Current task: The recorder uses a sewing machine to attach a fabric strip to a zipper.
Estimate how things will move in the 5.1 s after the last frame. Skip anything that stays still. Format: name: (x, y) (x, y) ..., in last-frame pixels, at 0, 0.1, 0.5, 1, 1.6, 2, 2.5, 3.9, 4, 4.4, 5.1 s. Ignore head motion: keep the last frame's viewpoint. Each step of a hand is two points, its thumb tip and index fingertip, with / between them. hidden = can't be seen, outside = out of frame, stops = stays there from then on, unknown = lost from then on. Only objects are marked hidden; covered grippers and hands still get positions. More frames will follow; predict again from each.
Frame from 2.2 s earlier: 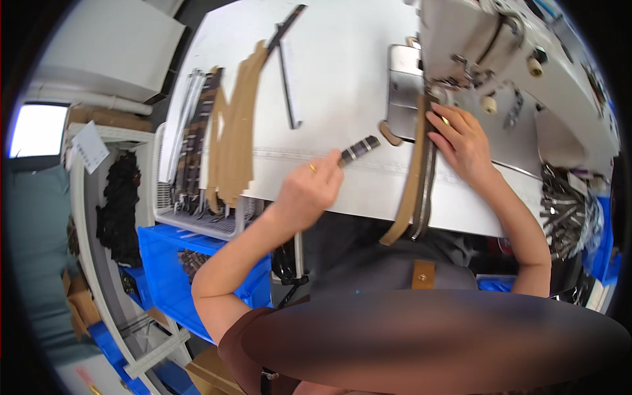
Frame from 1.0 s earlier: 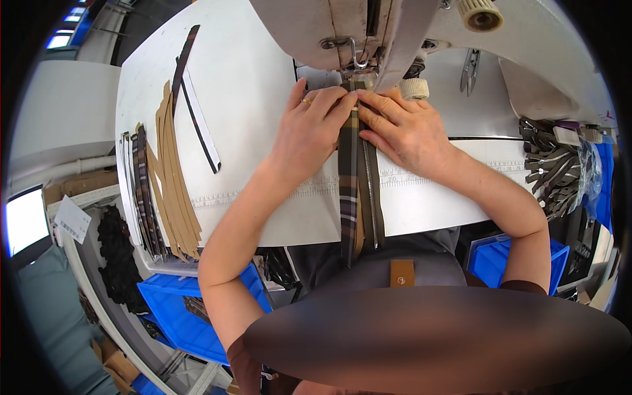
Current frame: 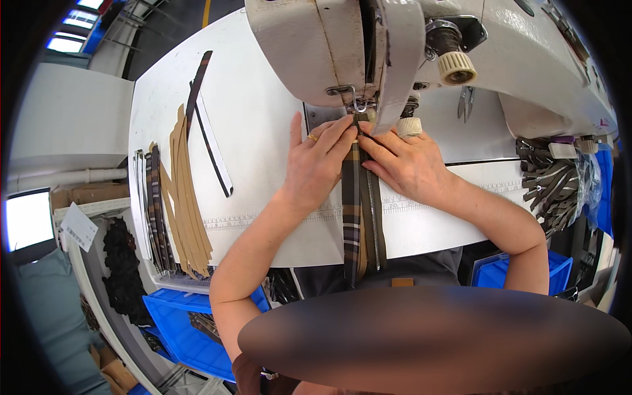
tan fabric strip: (361, 227) (362, 228) (362, 234) (363, 248) (364, 251) (365, 250) (370, 253) (374, 251) (373, 250) (373, 251) (364, 197)
left hand: (339, 151)/(351, 130) (339, 149)/(350, 129) (347, 153)/(354, 130) (339, 154)/(358, 131) (339, 151)/(355, 125) (345, 146)/(357, 123) (344, 149)/(359, 123) (340, 149)/(359, 125) (344, 148)/(355, 125) (341, 145)/(359, 122) (358, 249)/(365, 233)
right hand: (371, 165)/(366, 141) (370, 166)/(366, 141) (371, 167)/(369, 143) (372, 156)/(371, 130) (370, 152)/(373, 129) (372, 149)/(377, 129) (372, 150)/(378, 131) (382, 130)/(361, 105) (381, 129)/(361, 105) (385, 128)/(368, 105) (391, 259)/(379, 254)

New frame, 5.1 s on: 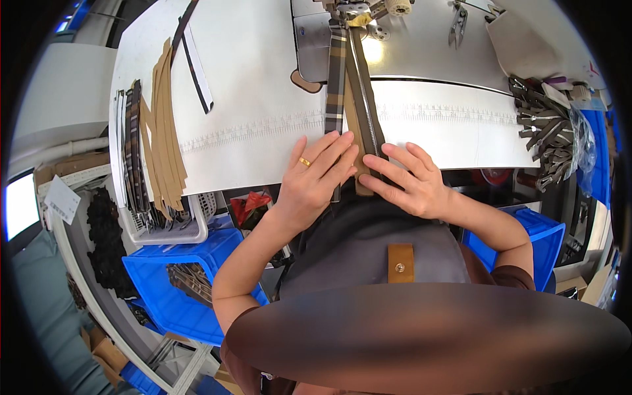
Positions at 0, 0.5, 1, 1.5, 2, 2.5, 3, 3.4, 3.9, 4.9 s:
olive metal-toothed zipper: (364, 99) (367, 106) (366, 107) (366, 106) (365, 106) (365, 106) (363, 104) (361, 97) (358, 75) (352, 48)
brown plaid fabric strip: (335, 104) (334, 110) (335, 111) (353, 108) (352, 108) (355, 111) (352, 107) (350, 99) (346, 77) (342, 51)
left hand: (346, 170)/(354, 148) (345, 170)/(363, 152) (319, 164)/(334, 149) (352, 164)/(362, 152) (345, 167)/(362, 158) (347, 113)/(348, 95) (345, 79)/(335, 59) (342, 78)/(336, 59) (336, 70)/(334, 48) (336, 69)/(337, 47)
right hand: (383, 182)/(369, 172) (388, 190)/(379, 178) (385, 193)/(377, 181) (380, 195)/(375, 181) (380, 194)/(377, 179) (379, 195)/(372, 162) (381, 187)/(372, 165) (376, 183)/(369, 154) (377, 168)/(363, 136) (366, 91)/(354, 69)

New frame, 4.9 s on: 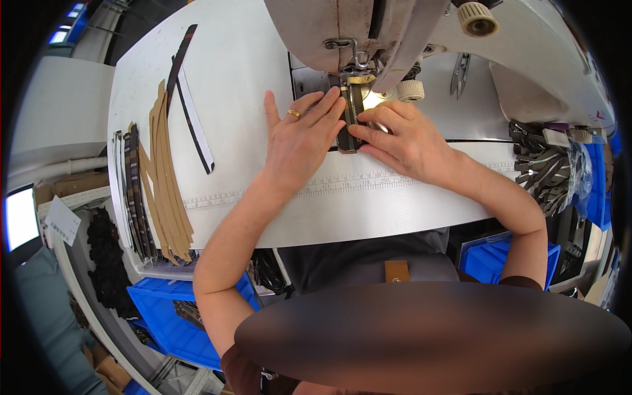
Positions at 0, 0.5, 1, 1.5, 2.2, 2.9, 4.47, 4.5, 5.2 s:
olive metal-toothed zipper: (354, 104) (354, 95) (352, 95) hidden hidden hidden (363, 192) (365, 192) (373, 192)
brown plaid fabric strip: (344, 107) (336, 83) (335, 82) (335, 79) (334, 80) (333, 82) (378, 193) (380, 193) (388, 194)
tan fabric strip: hidden hidden hidden hidden hidden hidden (155, 178) (155, 178) (326, 192)
left hand: (338, 125)/(339, 102) (339, 120)/(344, 98) (337, 115)/(342, 98) (335, 104)/(337, 91) (333, 112)/(337, 100) (314, 106)/(328, 95) (141, 140)/(141, 142) (135, 142)/(135, 142) (325, 194)/(326, 163)
right hand: (367, 151)/(356, 130) (366, 125)/(356, 108) (370, 121)/(360, 109) (378, 77)/(369, 83) (370, 111)/(354, 97) (395, 111)/(384, 93) (385, 158)/(356, 142) (386, 158)/(357, 141) (398, 168)/(375, 148)

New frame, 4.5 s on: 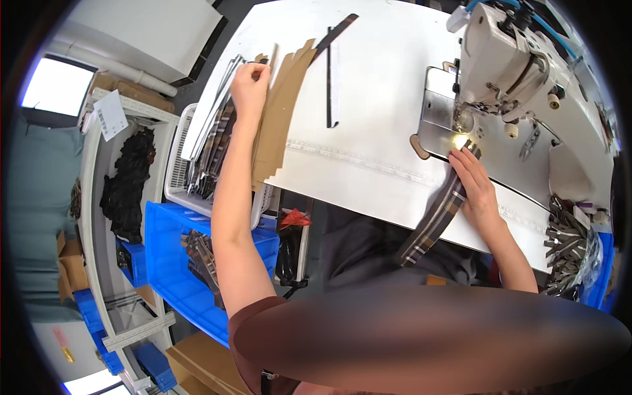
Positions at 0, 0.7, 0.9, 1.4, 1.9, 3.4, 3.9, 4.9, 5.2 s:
olive metal-toothed zipper: (439, 203) (448, 203) (451, 200) (456, 193) (444, 182) stops
brown plaid fabric strip: (450, 208) (457, 209) (461, 206) (465, 199) (455, 188) stops
tan fabric strip: (265, 109) (415, 188) (427, 188) (437, 181) stops
left hand: (267, 69)/(266, 70) (410, 191)/(425, 165) (432, 163)/(443, 138) (445, 151)/(452, 132) (437, 142)/(444, 132) (443, 144)/(449, 131) stops
right hand: (463, 184)/(452, 160) (469, 195)/(463, 170) (475, 188)/(466, 162) (474, 179)/(471, 157) (465, 161)/(460, 140) (460, 161)/(462, 139) (473, 168)/(468, 148) (451, 163)/(457, 143) (452, 163)/(457, 142)

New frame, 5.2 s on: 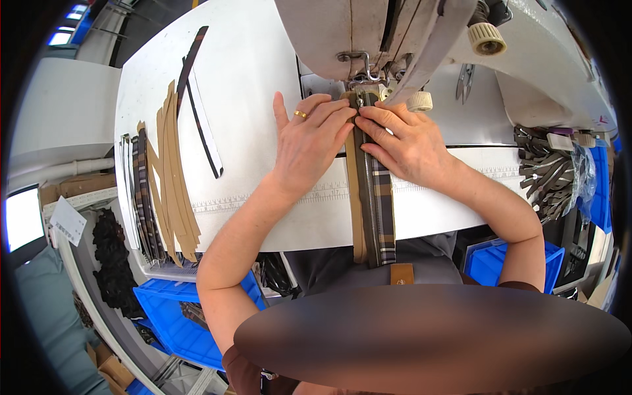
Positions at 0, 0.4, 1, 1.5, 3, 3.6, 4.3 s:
dark fabric strip with white backing: (202, 125) (202, 125) (202, 125) (202, 125) (320, 236) (300, 214) (308, 255)
left hand: (347, 126)/(348, 113) (343, 130)/(348, 112) (348, 127)/(351, 108) (277, 124)/(273, 103) (312, 249)/(316, 232) (301, 210)/(307, 178) (301, 259)/(329, 219)

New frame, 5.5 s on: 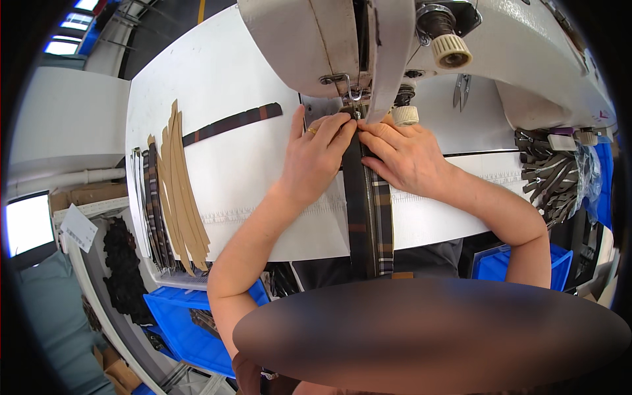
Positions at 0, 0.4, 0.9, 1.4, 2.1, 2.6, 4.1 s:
left hand: (337, 143)/(348, 124) (335, 137)/(348, 120) (336, 140)/(351, 121) (341, 144)/(353, 122) (353, 141)/(353, 117) (343, 146)/(353, 124) (346, 146)/(356, 120)
right hand: (368, 162)/(365, 137) (368, 160)/(365, 137) (367, 160)/(365, 134) (369, 152)/(366, 117) (371, 151)/(368, 116) (373, 153)/(364, 110) (371, 148)/(365, 109)

